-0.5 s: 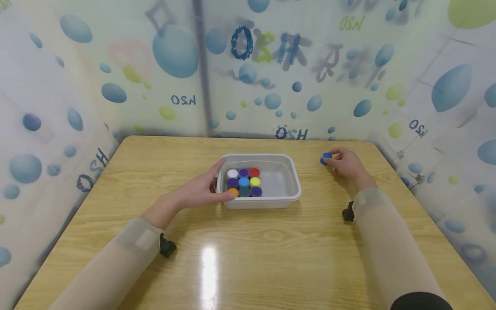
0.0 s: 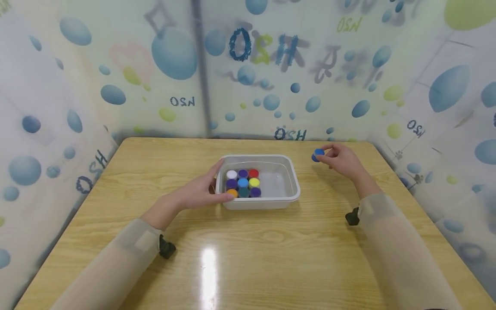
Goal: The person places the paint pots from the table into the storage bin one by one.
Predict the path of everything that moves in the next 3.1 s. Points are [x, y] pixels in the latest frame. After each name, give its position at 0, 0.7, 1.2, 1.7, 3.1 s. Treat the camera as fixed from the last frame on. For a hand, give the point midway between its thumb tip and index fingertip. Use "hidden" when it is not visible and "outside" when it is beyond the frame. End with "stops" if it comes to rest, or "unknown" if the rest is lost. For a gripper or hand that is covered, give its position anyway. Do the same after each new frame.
blue paint pot: [318, 155] [289, 156] [270, 168] [265, 171] [266, 175]
right hand: [314, 154] [286, 156] [267, 167] [261, 170] [261, 175]

